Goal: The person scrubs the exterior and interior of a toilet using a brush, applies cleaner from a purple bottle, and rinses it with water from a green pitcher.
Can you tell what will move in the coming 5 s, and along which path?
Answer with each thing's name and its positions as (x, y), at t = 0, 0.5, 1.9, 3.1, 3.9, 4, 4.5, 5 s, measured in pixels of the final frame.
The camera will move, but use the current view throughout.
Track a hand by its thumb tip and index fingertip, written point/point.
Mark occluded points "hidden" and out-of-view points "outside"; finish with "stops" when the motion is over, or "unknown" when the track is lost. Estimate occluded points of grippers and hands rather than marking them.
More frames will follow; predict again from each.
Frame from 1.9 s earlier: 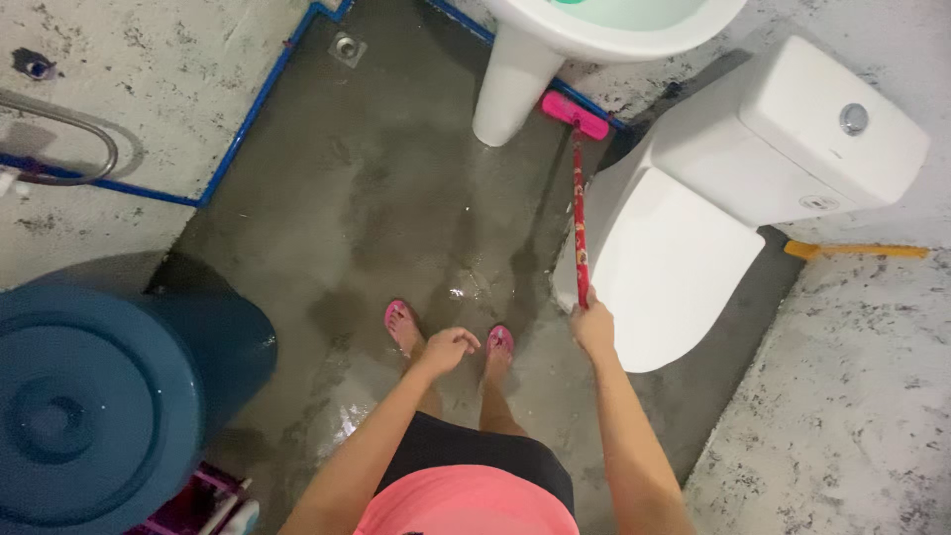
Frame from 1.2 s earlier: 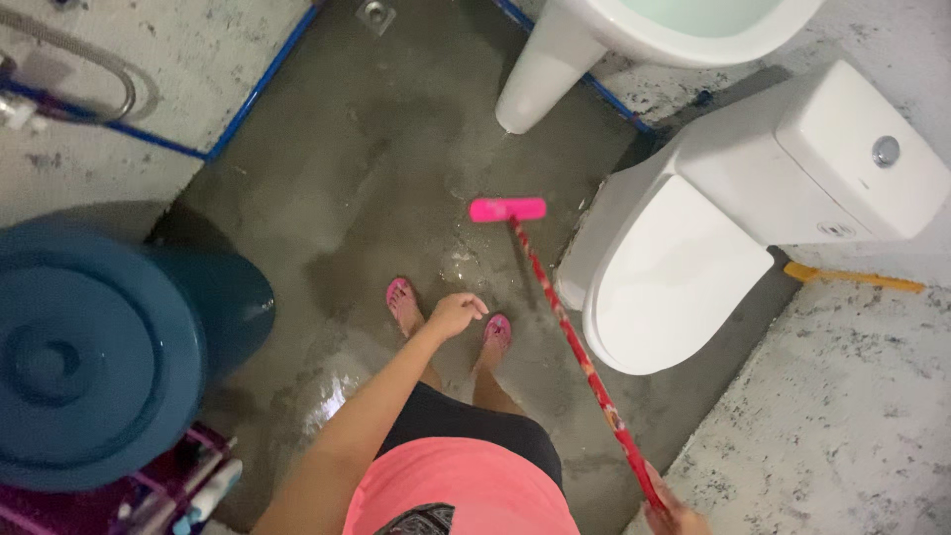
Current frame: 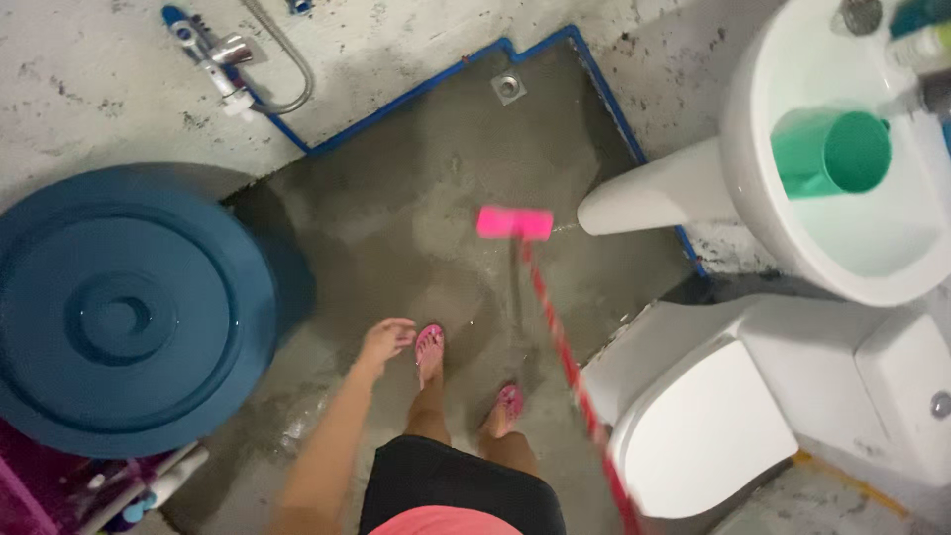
pink floor brush with long red handle: (516, 224) (482, 138) (449, 139) (405, 211) (433, 182) stops
large blue bucket: (275, 290) (275, 290) (275, 290) (275, 290) (275, 290) (201, 352) (229, 368) (232, 350)
round blue bucket lid: (116, 315) (116, 315) (116, 315) (116, 315) (116, 315) (171, 359) (209, 373) (227, 342)
left hand: (401, 324)/(412, 323) (212, 388)/(268, 360) (455, 291)/(461, 277) (307, 464)/(311, 450) (188, 466)/(171, 477) (189, 462)/(189, 466) (207, 478)/(240, 478) (186, 481)/(225, 471)
right hand: (615, 443)/(614, 423) (565, 315)/(565, 293) (609, 270)/(607, 251) outside (350, 236)/(365, 233) (328, 245)/(348, 241) (315, 237)/(326, 237) (309, 229)/(325, 212)

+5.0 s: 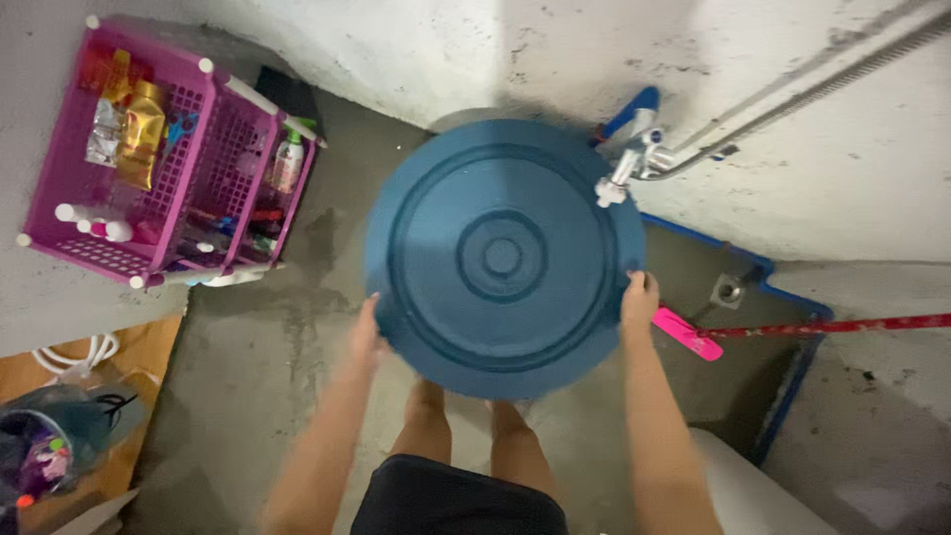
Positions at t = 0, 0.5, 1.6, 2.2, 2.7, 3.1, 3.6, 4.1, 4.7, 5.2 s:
large blue bucket: (502, 267) (507, 308) (507, 308) (507, 308) (569, 322) (610, 292) stops
round blue bucket lid: (502, 257) (436, 257) (374, 194) (432, 154) stops
left hand: (373, 292)/(378, 308) (309, 292)/(287, 273) (375, 176)/(340, 198) (414, 250)/(398, 230) (481, 249)/(497, 213) (443, 271)/(426, 237) (374, 392)/(362, 374) (321, 455)/(329, 464) outside outside
right hand: (632, 267)/(644, 266) (617, 240)/(599, 239) (628, 396)/(635, 381) (673, 270)/(684, 214) (771, 281)/(743, 248) (698, 357)/(738, 327) (509, 460)/(526, 434) (459, 463)/(465, 442) outside outside

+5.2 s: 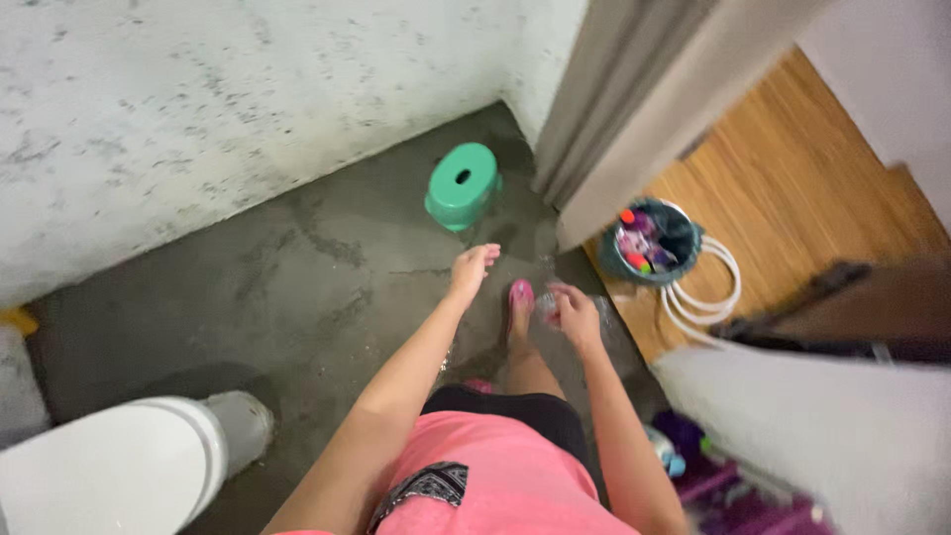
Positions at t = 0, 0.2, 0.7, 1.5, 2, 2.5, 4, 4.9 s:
left hand: (483, 248)/(497, 247) (441, 239)/(456, 238) (398, 233)/(408, 229) (375, 310)/(387, 310) outside/(401, 522) outside (774, 520)/(785, 528) (729, 524)/(739, 533)
right hand: (561, 295)/(553, 288) (529, 254)/(521, 255) (535, 206)/(525, 210) (458, 281)/(454, 287) (386, 474)/(391, 476) outside (781, 523)/(784, 521) outside

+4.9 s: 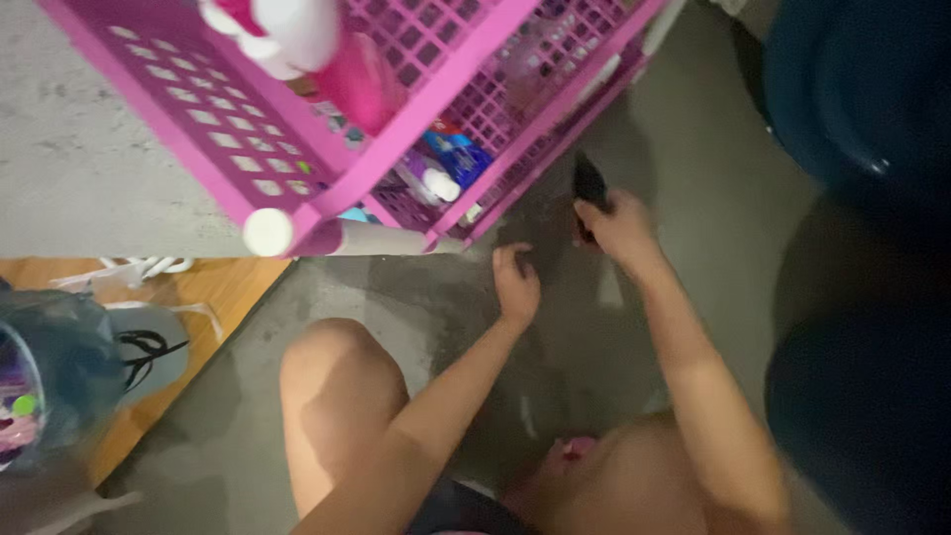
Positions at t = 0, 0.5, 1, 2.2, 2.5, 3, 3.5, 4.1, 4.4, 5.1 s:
black scrub brush with red bristles: (590, 190) (595, 207) (710, 289) outside outside outside outside hidden outside hidden
left hand: (524, 271)/(522, 251) (518, 264)/(516, 238) (579, 305)/(570, 273) (769, 517)/(756, 472) outside outside unknown
right hand: (581, 207)/(587, 217) (584, 242)/(606, 231) (710, 328)/(730, 311) outside outside outside outside unknown

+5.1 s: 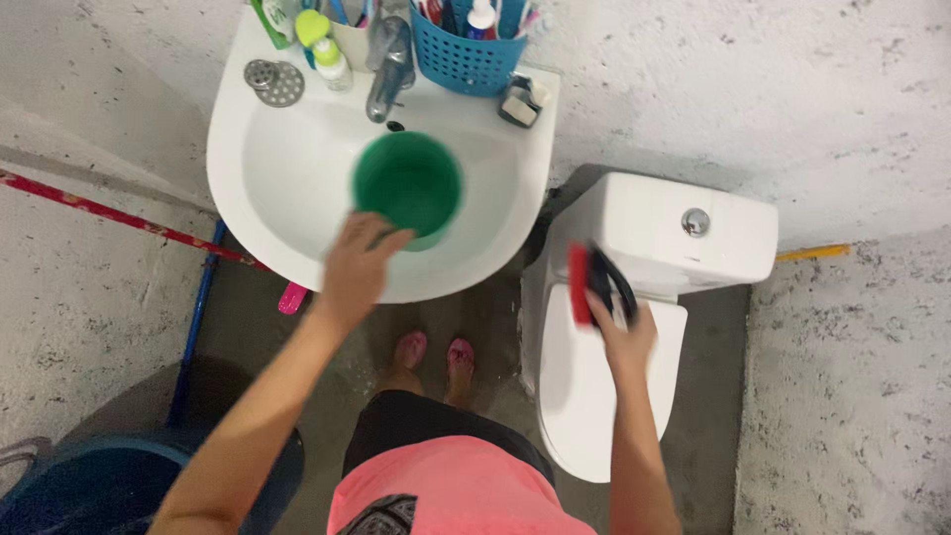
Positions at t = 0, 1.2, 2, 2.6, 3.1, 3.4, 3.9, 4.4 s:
black scrub brush with red bristles: (600, 287) (525, 186) (576, 318) (567, 324) (581, 368) (592, 387) (641, 475) (639, 445)
green plastic pitcher: (407, 189) (349, 178) (349, 178) (349, 178) (349, 178) (385, 222) (631, 303) (627, 281)
left hand: (379, 253)/(405, 233) (342, 129)/(349, 97) (352, 110)/(353, 113) (371, 90)/(381, 36) (336, 226)/(311, 187) (365, 241)/(366, 232) (651, 305)/(651, 302) (662, 300)/(662, 292)
right hand: (590, 300)/(613, 307) (552, 189)/(516, 186) (587, 329)/(563, 317) (588, 339)/(557, 327) (599, 380)/(583, 372) (609, 400)/(594, 392) (655, 488)/(647, 479) (641, 452)/(640, 463)

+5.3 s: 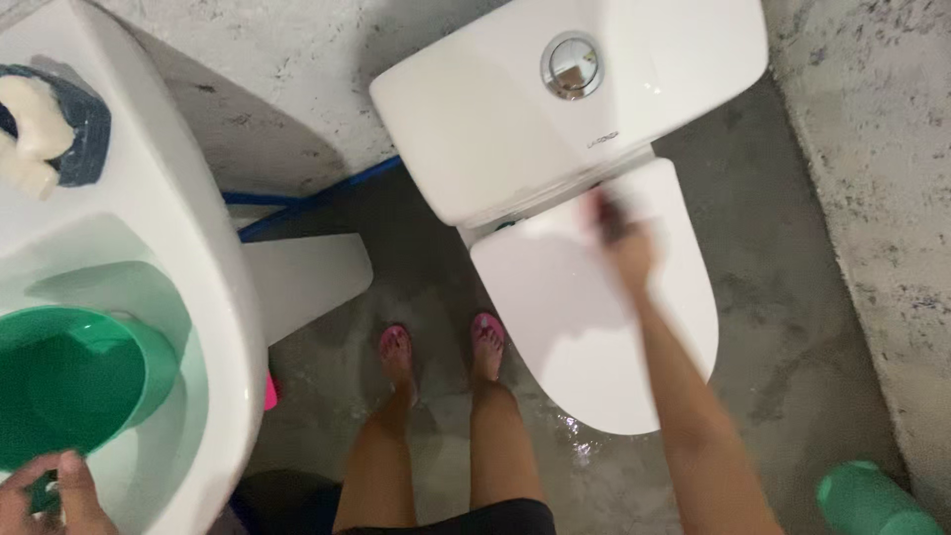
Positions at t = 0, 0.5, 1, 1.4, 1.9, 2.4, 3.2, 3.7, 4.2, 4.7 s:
black scrub brush with red bristles: (609, 215) (446, 230) (478, 228) (461, 208) (532, 267) (521, 273) (548, 252) (580, 230) (630, 225) (554, 201)
green plastic pitcher: (74, 383) (84, 349) (128, 340) (121, 336) (139, 339) (64, 355) stops
left hand: (86, 471)/(78, 474) (122, 426)/(115, 415) (144, 416)/(134, 393) (137, 418)/(123, 390) (173, 427)/(118, 384) (256, 421)/(235, 388) (510, 282)/(508, 238) (493, 322)/(493, 280) (458, 311)/(453, 277) (361, 325)/(345, 271)
right hand: (602, 240)/(623, 211) (439, 252)/(421, 233) (459, 244)/(450, 215) (471, 239)/(447, 210) (533, 298)/(546, 253) (519, 308)/(543, 278) (548, 290)/(583, 282) (561, 269)/(596, 260) (607, 243)/(641, 239) (541, 211)/(566, 211)

